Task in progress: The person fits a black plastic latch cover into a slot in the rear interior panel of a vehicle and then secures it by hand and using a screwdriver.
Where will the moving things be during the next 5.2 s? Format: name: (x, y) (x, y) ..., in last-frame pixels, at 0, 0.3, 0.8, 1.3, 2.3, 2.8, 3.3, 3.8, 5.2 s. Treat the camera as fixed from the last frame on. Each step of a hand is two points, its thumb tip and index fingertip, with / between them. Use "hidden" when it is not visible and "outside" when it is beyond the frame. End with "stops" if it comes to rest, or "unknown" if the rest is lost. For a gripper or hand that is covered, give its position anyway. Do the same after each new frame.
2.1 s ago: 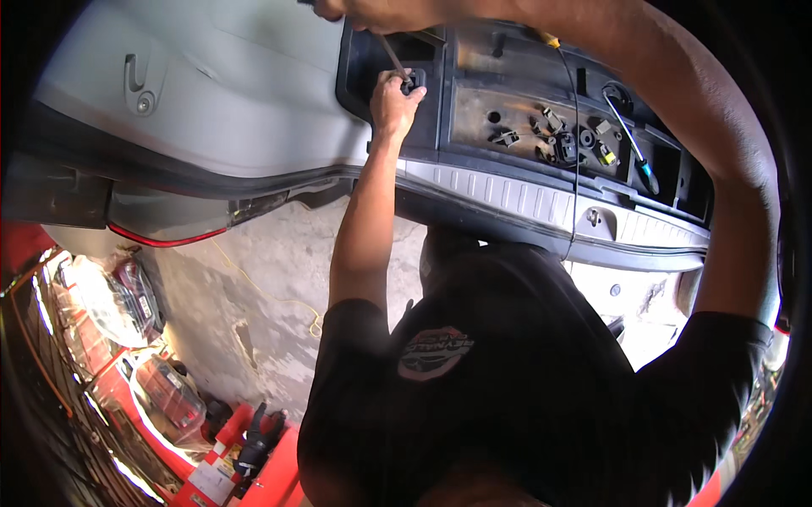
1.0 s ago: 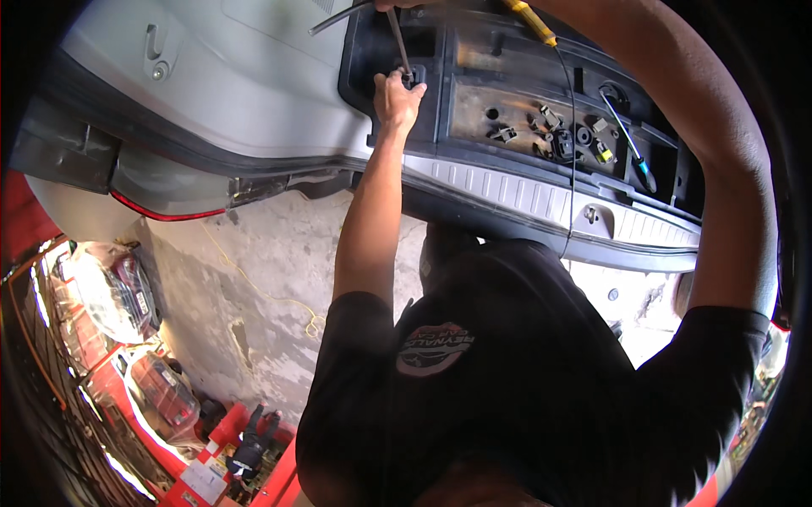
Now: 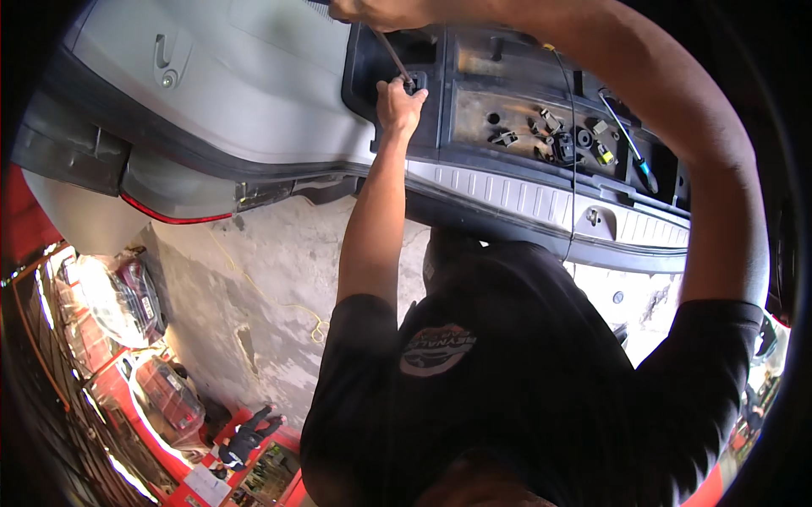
metal T-handle socket wrench: (386, 43) (392, 45) (390, 52) (398, 56) (393, 49) (389, 55) (400, 67) (374, 43) (379, 52)
right hand: (369, 8)/outside (370, 5)/outside (367, 7)/outside (364, 10)/outside (355, 19)/(355, 8) (344, 29)/(345, 40) (343, 19)/(341, 32) (382, 25)/(355, 18) (347, 7)/outside

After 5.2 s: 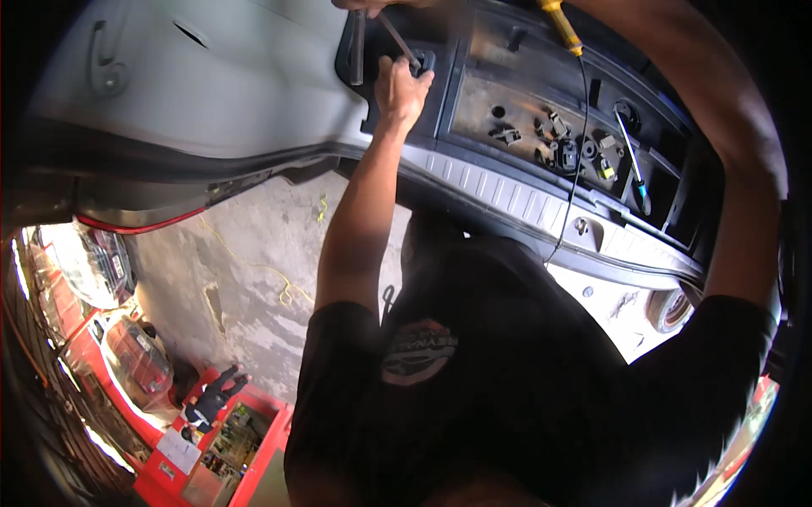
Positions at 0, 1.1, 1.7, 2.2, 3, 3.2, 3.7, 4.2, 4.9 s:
metal T-handle socket wrench: (391, 30) (571, 128) (563, 133) (556, 129) (541, 125) (532, 131) stops
left hand: (431, 75)/(412, 63) (414, 51)/(411, 48) (397, 63)/(406, 49) (407, 54)/(411, 49) (407, 55)/(411, 50) (407, 54)/(411, 51) (419, 58)/(415, 60) (409, 58)/(406, 57) (405, 57)/(409, 46)
right hand: outside (617, 136)/(617, 125) (608, 137)/(610, 126) (609, 137)/(606, 124) (579, 167)/(577, 153) (570, 180)/(566, 163) stops

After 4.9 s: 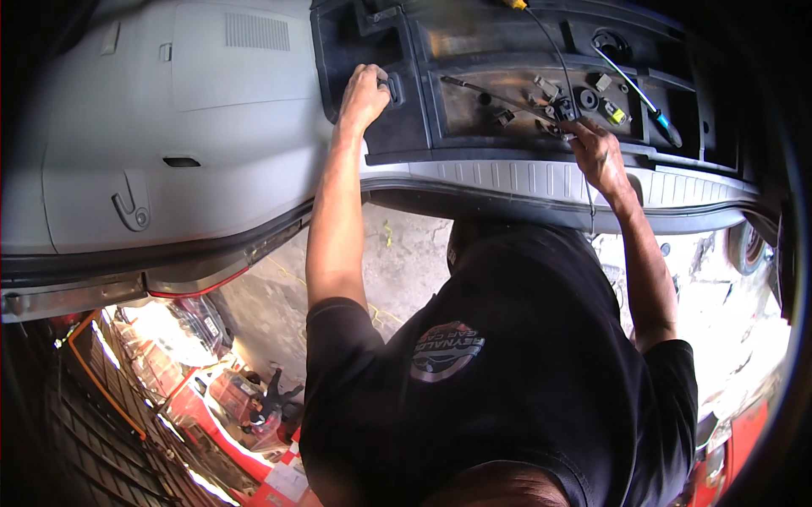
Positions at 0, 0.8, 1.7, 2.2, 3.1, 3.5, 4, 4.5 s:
metal T-handle socket wrench: (514, 104) (516, 104) (514, 104) (515, 102) (514, 105) (538, 130) (584, 159) (518, 237)
left hand: (380, 85)/(379, 74) (384, 88)/(385, 77) (379, 91)/(373, 98) (387, 91)/(372, 90) (384, 77)/(365, 76) (385, 79)/(373, 87) (382, 84)/(360, 79) (476, 154)/(478, 132)
right hand: (575, 140)/(564, 124) (572, 140)/(562, 125) (575, 141)/(565, 124) (577, 140)/(565, 122) (570, 137)/(563, 123) (590, 159)/(591, 147) (577, 198)/(575, 187) (527, 274)/(527, 264)

